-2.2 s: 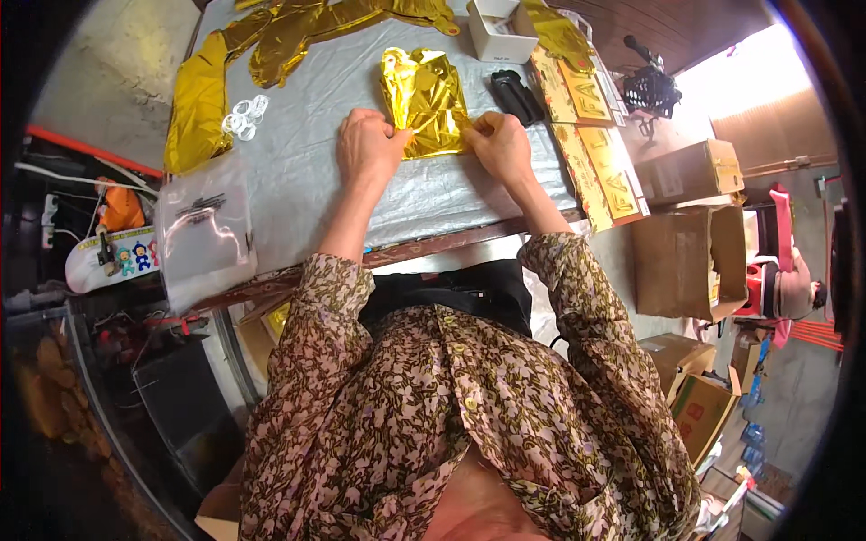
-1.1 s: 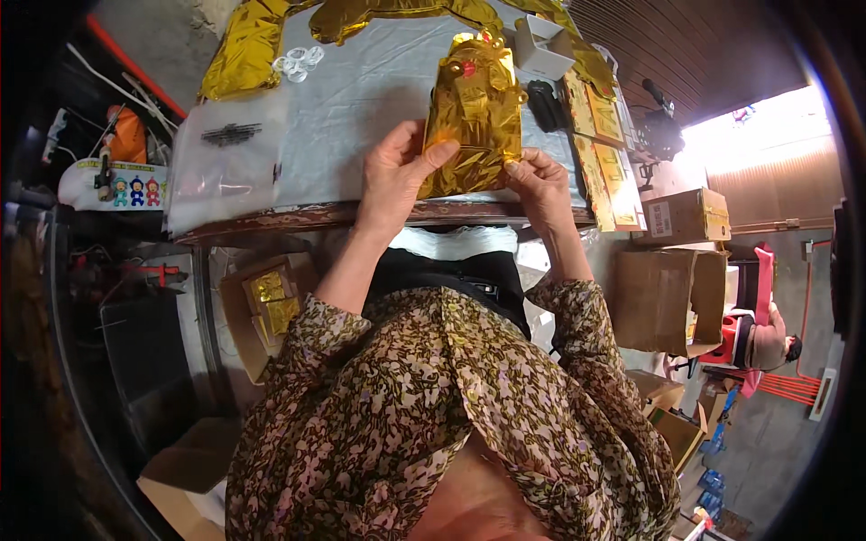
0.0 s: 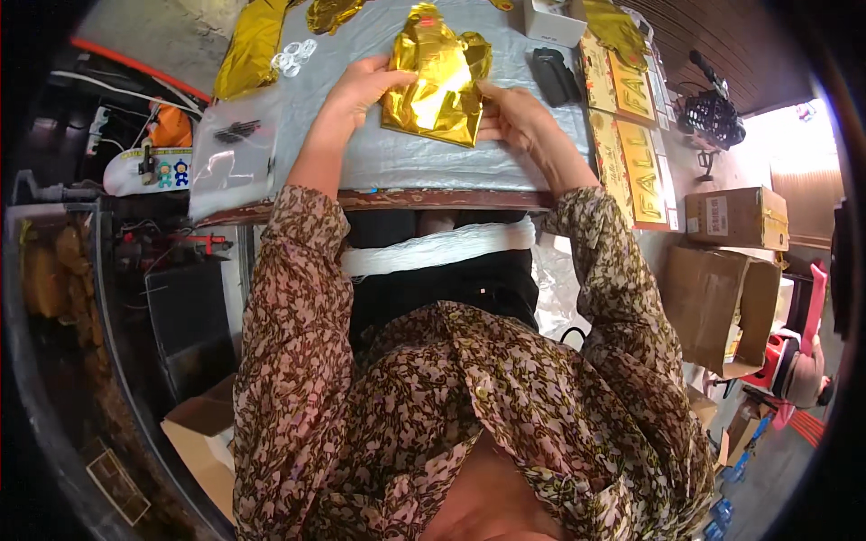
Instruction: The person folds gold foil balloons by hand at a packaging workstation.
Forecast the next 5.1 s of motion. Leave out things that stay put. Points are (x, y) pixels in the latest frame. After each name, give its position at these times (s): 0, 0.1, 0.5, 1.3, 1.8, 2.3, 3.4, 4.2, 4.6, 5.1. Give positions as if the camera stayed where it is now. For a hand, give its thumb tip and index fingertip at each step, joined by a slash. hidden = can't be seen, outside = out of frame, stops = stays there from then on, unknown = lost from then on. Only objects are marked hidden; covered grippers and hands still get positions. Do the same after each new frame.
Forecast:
gold foil balloon: (436, 81) (434, 83) (422, 99) (410, 96) (394, 94) (395, 98) (400, 96) (407, 110) stops
left hand: (410, 70)/(406, 63) (407, 76)/(409, 71) (329, 136)/(312, 90) (340, 129)/(331, 111) (328, 111)/(323, 108) (315, 107)/(315, 102) (392, 48)/(395, 40) (403, 47)/(406, 40) (412, 54)/(401, 49) (409, 56)/(399, 52)
right hand: (473, 83)/(463, 101) (471, 92)/(463, 105) (488, 82)/(480, 89) (468, 130)/(446, 108) (463, 124)/(443, 105) (481, 121)/(482, 101) (437, 126)/(446, 91) (501, 127)/(472, 87) (484, 127)/(460, 95) (494, 116)/(456, 89)

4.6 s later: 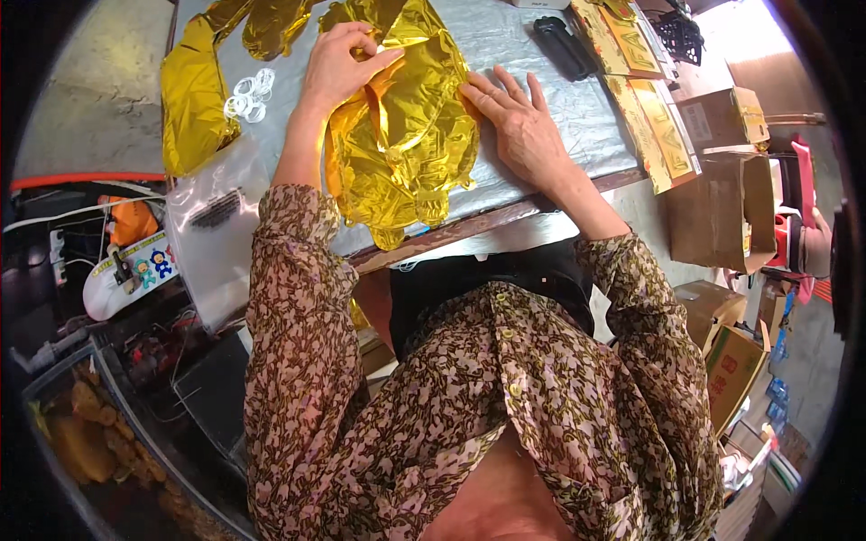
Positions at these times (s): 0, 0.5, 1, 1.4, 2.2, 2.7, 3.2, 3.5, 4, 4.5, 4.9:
gold foil balloon: (402, 119) (400, 122) (397, 114) (399, 118) (401, 112) (399, 113) (403, 117) (398, 116) (410, 114) (392, 110) (394, 94)
left hand: (387, 51)/(369, 48) (383, 54)/(366, 52) (382, 52)/(373, 24) (435, 66)/(435, 50) (417, 16)/outside (420, 20)/(414, 3) (424, 17)/(418, 3) (415, 19)/(409, 6) (423, 20)/(415, 5) (438, 87)/(433, 75) (444, 102)/(448, 77)
right hand: (500, 115)/(463, 85) (504, 100)/(456, 80) (481, 112)/(451, 86) (478, 114)/(450, 89) (479, 120)/(451, 92) (480, 122)/(448, 94) (447, 106)/(427, 65) (450, 174)/(425, 122) (438, 53)/(423, 46) (434, 60)/(418, 48) (424, 17)/(416, 16)

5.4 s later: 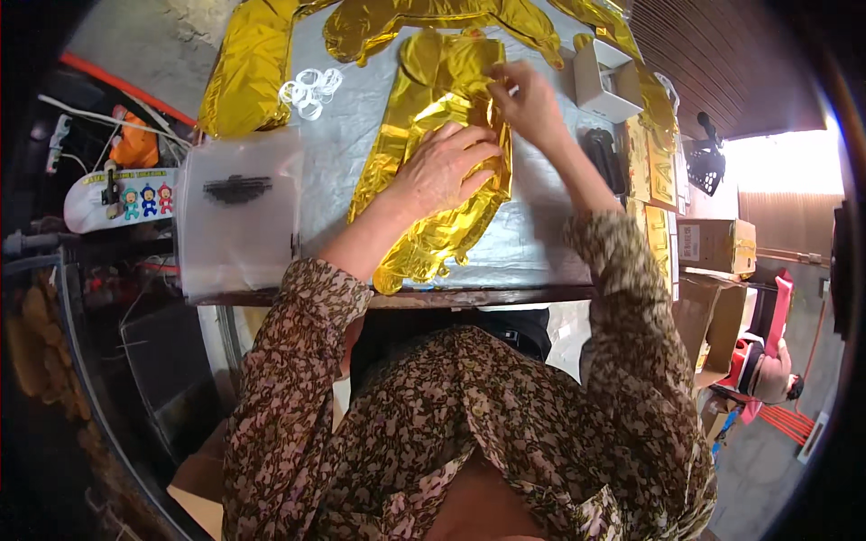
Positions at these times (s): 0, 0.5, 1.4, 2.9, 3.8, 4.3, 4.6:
gold foil balloon: (436, 146) (451, 143) (438, 160) (430, 164) (462, 156) stops
left hand: (489, 174)/(499, 152) (499, 173)/(506, 148) (416, 151)/(398, 127) (403, 168)/(383, 135) (482, 182)/(447, 151) (446, 153)/(449, 137) (442, 111)/(449, 91)
right hand: (494, 84)/(487, 72) (511, 73)/(505, 62) (466, 140)/(453, 121) (452, 157)/(429, 139) (467, 142)/(456, 123) (461, 138)/(466, 123) (463, 143)/(469, 135)

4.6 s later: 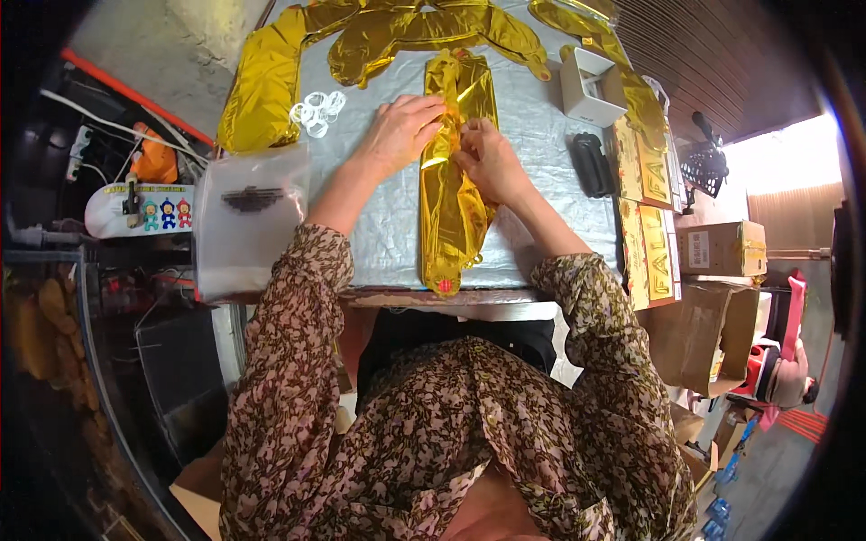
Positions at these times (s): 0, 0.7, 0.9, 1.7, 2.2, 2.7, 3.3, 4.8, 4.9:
gold foil balloon: (455, 169) (458, 171) (457, 171) (454, 176) (457, 165) (462, 165) (464, 174) (464, 140) (465, 138)
left hand: (436, 126)/(442, 108) (436, 94)/(436, 79) (436, 91)/(441, 71) (407, 170)/(425, 160) (417, 176)/(434, 168) (416, 174)/(433, 167) (430, 205)/(438, 190) (436, 179)/(420, 183) (436, 179)/(418, 183)
right hand: (456, 155)/(462, 147) (460, 156)/(455, 140) (458, 159)/(454, 146) (453, 153)/(449, 137) (453, 150)/(448, 136) (509, 184)/(493, 157) (497, 208)/(491, 194) (452, 235)/(451, 192) (453, 236)/(451, 191)

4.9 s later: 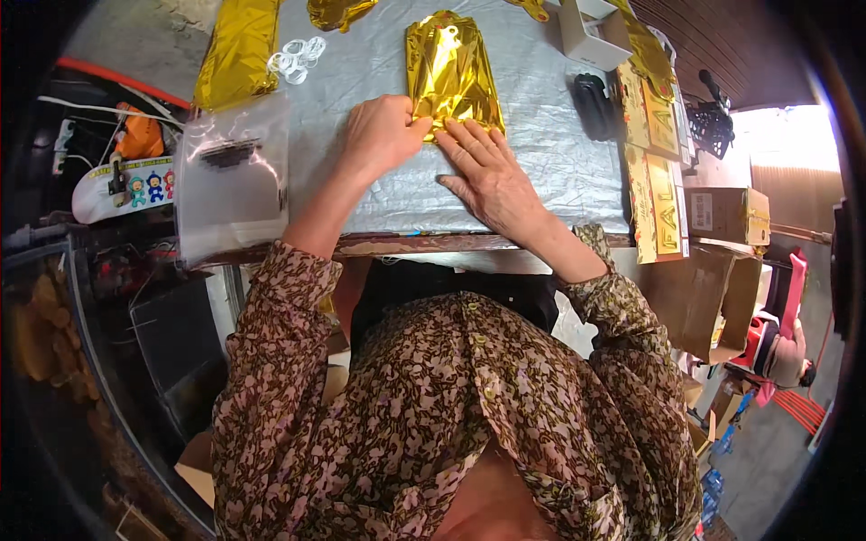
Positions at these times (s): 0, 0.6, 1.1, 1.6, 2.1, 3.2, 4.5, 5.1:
gold foil balloon: (455, 78) (452, 81) (451, 83) (451, 83) (453, 81) (454, 82) (429, 122) (418, 126)
left hand: (424, 121)/(406, 128) (432, 100)/(400, 103) (433, 95)/(399, 77) (428, 140)/(421, 102) (422, 118)/(423, 81) (435, 107)/(420, 61) (413, 70)/(433, 18) (412, 75)/(419, 58)

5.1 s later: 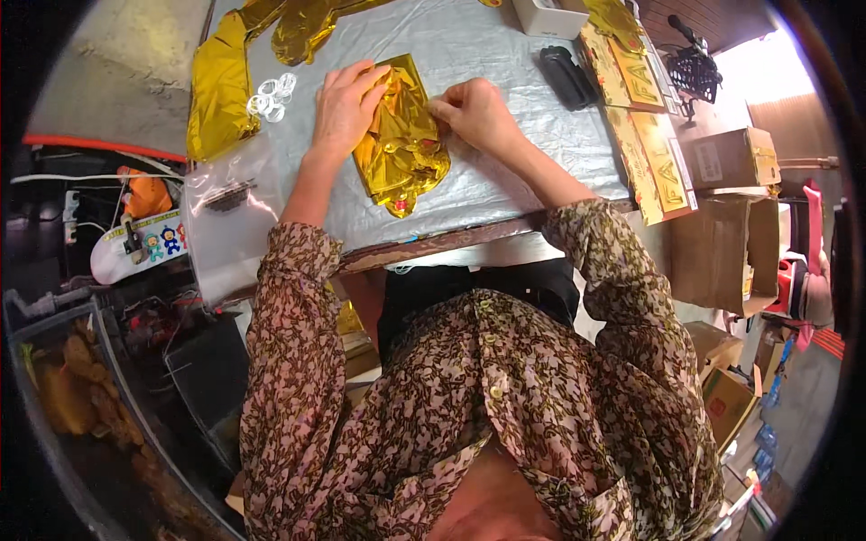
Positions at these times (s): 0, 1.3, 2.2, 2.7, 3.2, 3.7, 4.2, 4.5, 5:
gold foil balloon: (401, 135) (391, 140) (387, 119) (386, 129) (383, 118) stops
left hand: (385, 88)/(387, 70) (333, 162)/(362, 138) (357, 156)/(381, 132) (360, 172)/(362, 157) (373, 167)/(353, 142) (385, 164)/(359, 126) (379, 159)/(368, 143) stops
right hand: (433, 105)/(439, 113) (441, 136)/(429, 120) (447, 134)/(426, 120) (440, 138)/(431, 127) (439, 141)/(438, 134) (440, 140)/(439, 131) (434, 140)/(435, 125) (433, 136)/(438, 126) (432, 126)/(440, 120)

